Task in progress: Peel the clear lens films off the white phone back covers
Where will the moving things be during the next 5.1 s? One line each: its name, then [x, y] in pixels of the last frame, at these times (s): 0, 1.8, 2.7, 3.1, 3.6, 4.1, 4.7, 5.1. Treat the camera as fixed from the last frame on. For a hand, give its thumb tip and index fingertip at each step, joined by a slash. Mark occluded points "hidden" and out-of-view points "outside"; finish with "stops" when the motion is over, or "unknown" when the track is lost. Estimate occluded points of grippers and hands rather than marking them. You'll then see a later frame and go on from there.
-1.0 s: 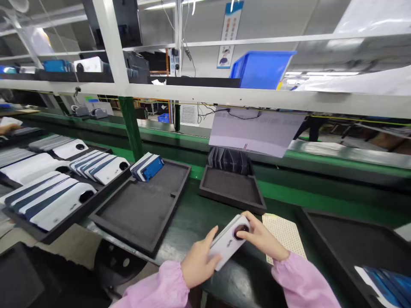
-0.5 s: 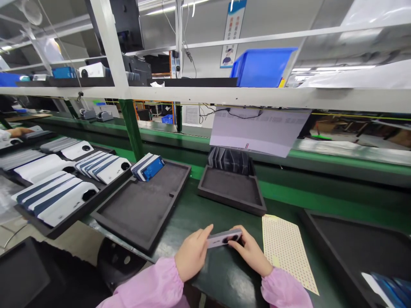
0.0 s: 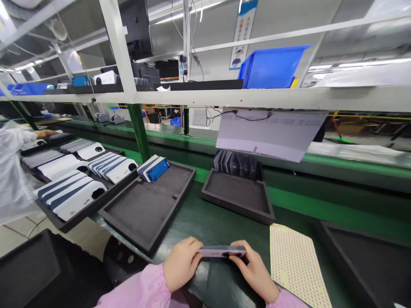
stack of white phone back covers: [222, 252] [181, 178] [214, 225] [212, 226] [210, 226] [210, 227] [210, 228] [207, 227]
left hand: [201, 252]/[205, 251] [176, 181]/[176, 179] [151, 178]/[149, 177] [152, 178]/[151, 177] [150, 178]/[148, 176] [160, 180]/[159, 177] [155, 176]/[154, 172] [153, 173]/[151, 169]
right hand: [231, 253]/[231, 250] [222, 231]/[221, 219] [210, 225]/[211, 222] [208, 226]/[208, 225] [206, 226]/[208, 225] [207, 226]/[208, 226] [207, 227]/[207, 226] [205, 226]/[204, 225]

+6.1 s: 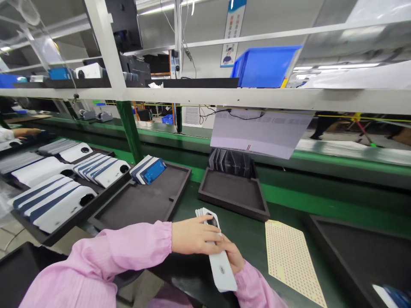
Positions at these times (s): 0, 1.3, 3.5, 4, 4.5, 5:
stack of white phone back covers: [216, 251] [157, 166] hidden [157, 169] stops
stack of white phone back covers: [395, 298] hidden outside [281, 243] [214, 225] [215, 206]
left hand: [211, 248]/[219, 255] [162, 169]/[159, 165] [277, 238]/[286, 239] unknown
right hand: [214, 242]/[210, 232] [212, 235]/[207, 237] outside [290, 226]/[280, 223] [220, 216]/[211, 228] [207, 234]/[224, 200]

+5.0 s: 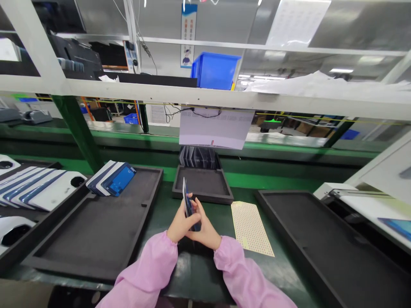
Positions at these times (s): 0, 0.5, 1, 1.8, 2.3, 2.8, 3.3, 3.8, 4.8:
stack of white phone back covers: [189, 205] [198, 216] [214, 214] [212, 223] [220, 212] [200, 215] [207, 217] [200, 215] [194, 213]
left hand: [199, 213]/[194, 196] [204, 224]/[193, 196] [183, 199]/[188, 196] [199, 212]/[201, 216] [207, 222]/[210, 220] [208, 229]/[193, 198] [212, 233]/[203, 203] [209, 228]/[203, 207] [201, 233]/[205, 222]
right hand: [185, 235]/[197, 197] [197, 233]/[199, 200] [209, 217]/[207, 203] [197, 232]/[211, 207] [210, 219]/[222, 198] [190, 238]/[200, 202] [198, 240]/[192, 206] [190, 231]/[191, 212] [210, 215]/[211, 202]

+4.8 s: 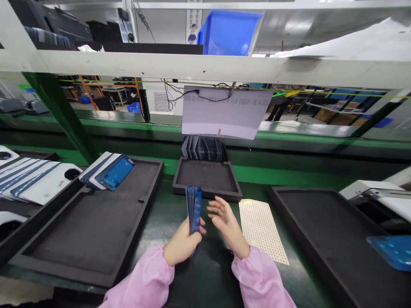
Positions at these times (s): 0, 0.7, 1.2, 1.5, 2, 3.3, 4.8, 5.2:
stack of white phone back covers: [194, 214] [228, 247] [219, 230] [219, 229] [218, 226] [224, 230] [218, 234] [217, 235]
left hand: [201, 239]/[206, 225] [226, 264]/[242, 259] [221, 247]/[223, 232] [219, 240]/[223, 231] [206, 228]/[223, 231] [225, 253]/[226, 245] [199, 215]/[204, 208] [202, 214]/[205, 211]
right hand: [212, 219]/[213, 203] [243, 227]/[225, 196] [225, 213]/[223, 204] [226, 212]/[222, 205] [227, 208]/[222, 203] [235, 219]/[227, 209] [224, 218]/[219, 207] [221, 220]/[215, 206]

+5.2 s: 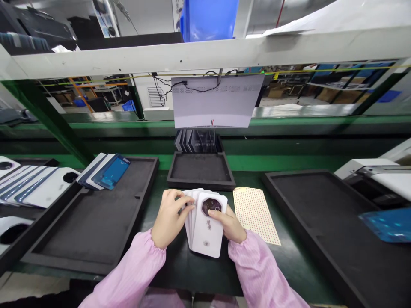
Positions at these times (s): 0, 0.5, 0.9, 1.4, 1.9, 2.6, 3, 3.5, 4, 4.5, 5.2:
stack of white phone back covers: [205, 223] [205, 224] [204, 224] [207, 219] [200, 231] [207, 216] [208, 214] [209, 215] [210, 216] [210, 218] [215, 222]
left hand: [191, 205]/[194, 202] [190, 206]/[191, 208] [189, 207]/[191, 212] [150, 250]/[154, 254] [142, 262]/[145, 244] [202, 218]/[205, 206] [203, 215]/[205, 203] [202, 219]/[204, 208] [201, 224]/[200, 207] [203, 228]/[203, 212] [208, 228]/[212, 218]
right hand: [209, 209]/[204, 196] [207, 211]/[202, 201] [205, 211]/[202, 201] [213, 204]/[210, 199] [205, 214]/[201, 207] [215, 203]/[212, 191] [219, 197]/[218, 187] [224, 203]/[216, 190] [224, 203]/[217, 192] [224, 201]/[216, 191] [225, 207]/[210, 197]

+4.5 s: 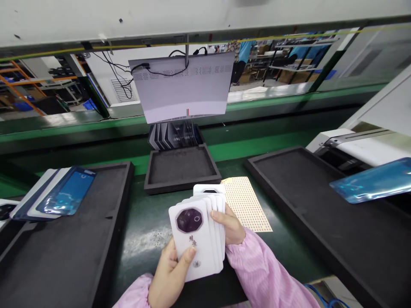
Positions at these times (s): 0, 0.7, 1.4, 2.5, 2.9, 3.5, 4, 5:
stack of white phone back covers: [198, 234] [204, 240] [207, 238] [209, 240] [205, 237] [195, 226] [185, 229] [167, 259]
left hand: [192, 247]/[189, 224] [198, 248]/[201, 231] [208, 257]/[211, 252] [206, 270]/[212, 262] [204, 262]/[206, 256] [198, 250]/[195, 229] [188, 253]/[185, 228] [160, 279]/[170, 243]
right hand: [211, 211]/[201, 197] [213, 221]/[194, 209] [215, 216]/[193, 201] [227, 216]/[212, 193] [221, 206]/[216, 190] [217, 197]/[213, 196] [210, 208]/[215, 205] [204, 213]/[207, 220]

